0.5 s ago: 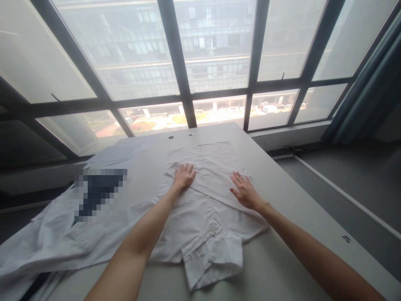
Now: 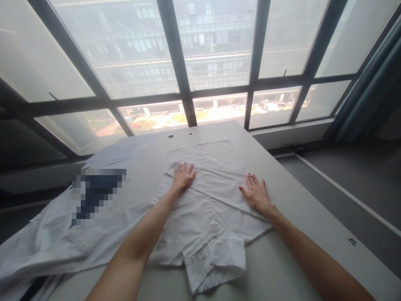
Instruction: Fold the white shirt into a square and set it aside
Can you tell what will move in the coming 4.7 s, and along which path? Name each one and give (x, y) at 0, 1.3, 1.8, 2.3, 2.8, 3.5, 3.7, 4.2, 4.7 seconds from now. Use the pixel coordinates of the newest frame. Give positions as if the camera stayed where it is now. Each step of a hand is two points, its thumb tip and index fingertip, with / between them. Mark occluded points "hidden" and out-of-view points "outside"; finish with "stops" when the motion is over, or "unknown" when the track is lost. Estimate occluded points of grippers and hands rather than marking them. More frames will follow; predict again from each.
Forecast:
left hand: (195, 172)/(192, 164) (217, 180)/(219, 171) (227, 188)/(228, 177) (227, 188)/(228, 177) unknown

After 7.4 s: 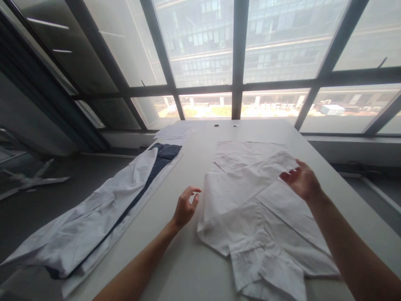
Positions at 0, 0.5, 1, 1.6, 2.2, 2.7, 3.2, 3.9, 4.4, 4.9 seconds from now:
left hand: (197, 195)/(201, 194) (209, 211)/(216, 203) (203, 205)/(207, 204) (201, 233)/(202, 231) (195, 205)/(203, 200) (209, 179)/(212, 174) (211, 182)/(213, 178) (224, 198)/(225, 185) (228, 202)/(230, 188) (228, 202)/(228, 186)
right hand: (291, 160)/(290, 163) (282, 156)/(287, 151) unknown

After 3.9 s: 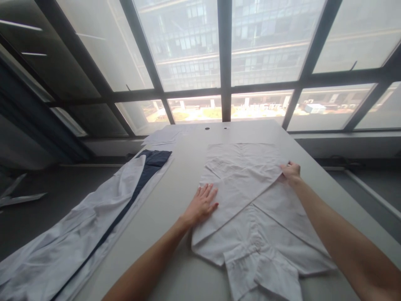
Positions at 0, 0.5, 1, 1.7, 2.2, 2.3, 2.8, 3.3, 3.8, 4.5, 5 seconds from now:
left hand: (217, 203)/(217, 189) (222, 207)/(223, 192) (221, 208)/(221, 191) (216, 216)/(221, 201) (215, 211)/(217, 195) (213, 204)/(213, 189) (223, 211)/(223, 194) (223, 213)/(225, 196) (223, 213)/(224, 196) (223, 213)/(225, 196) (223, 210)/(225, 194)
right hand: (279, 166)/(282, 163) (258, 171)/(259, 164) (260, 171)/(263, 163) (262, 172)/(262, 166) (260, 174)/(262, 169) (260, 174)/(261, 169) (250, 169)/(246, 167) (255, 166)/(240, 169) (288, 156)/(276, 153) (246, 168)/(234, 170) (272, 160)/(258, 156)

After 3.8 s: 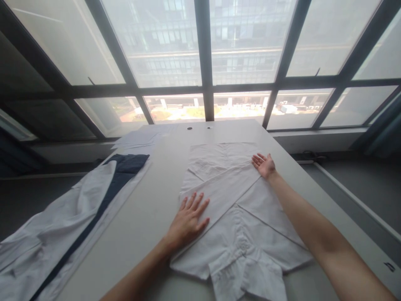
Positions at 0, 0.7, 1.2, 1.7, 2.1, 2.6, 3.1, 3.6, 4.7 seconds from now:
white shirt: (234, 203) (234, 203) (234, 203) (234, 203) (234, 203) (234, 204) (234, 203) (234, 203) (228, 191)
left hand: (207, 218)/(209, 200) (208, 219)/(209, 200) (208, 216)/(209, 199) (172, 187)/(180, 186) (182, 194)/(183, 186) (184, 191)/(186, 186) (204, 212)/(206, 196) (204, 215)/(206, 199) (204, 200)/(205, 187)
right hand: (269, 154)/(257, 152) (230, 169)/(218, 172) (254, 159)/(241, 156) (244, 167)/(231, 166) (244, 167)/(231, 167) (242, 168)/(231, 168) (242, 167)/(231, 169) (265, 196)/(257, 189) (258, 192)/(257, 181)

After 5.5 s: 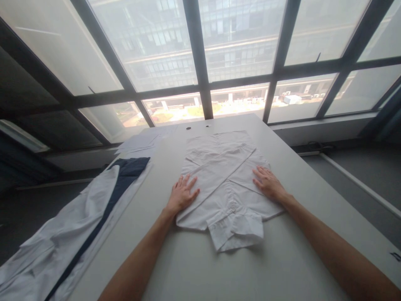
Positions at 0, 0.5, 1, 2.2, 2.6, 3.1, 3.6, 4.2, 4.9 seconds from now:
left hand: (198, 189)/(196, 178) (205, 192)/(204, 180) (201, 193)/(198, 180) (190, 190)/(190, 181) (186, 189)/(187, 179) (198, 211)/(208, 198) (212, 230)/(222, 224) (211, 209)/(210, 204) (219, 234)/(223, 208)
right hand: (255, 179)/(253, 170) (251, 182)/(249, 171) (251, 184)/(250, 174) (251, 184)/(250, 174) (251, 183)/(249, 174) (255, 209)/(243, 203) (262, 226)/(251, 221) (260, 205)/(255, 192) (258, 213)/(249, 198)

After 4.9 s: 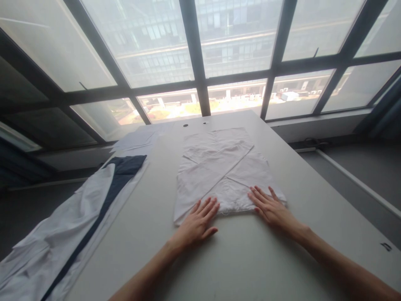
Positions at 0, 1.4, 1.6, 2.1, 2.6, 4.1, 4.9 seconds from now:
left hand: (217, 230)/(221, 205) (217, 224)/(222, 206) (217, 223)/(222, 205) (219, 223)/(218, 201) (219, 223)/(218, 201) (209, 215)/(216, 202) (210, 216)/(216, 204)
right hand: (256, 209)/(247, 194) (258, 207)/(253, 198) (257, 206)/(250, 198) (246, 216)/(241, 197) (247, 214)/(246, 194) (258, 206)/(248, 202) (258, 207)/(253, 197)

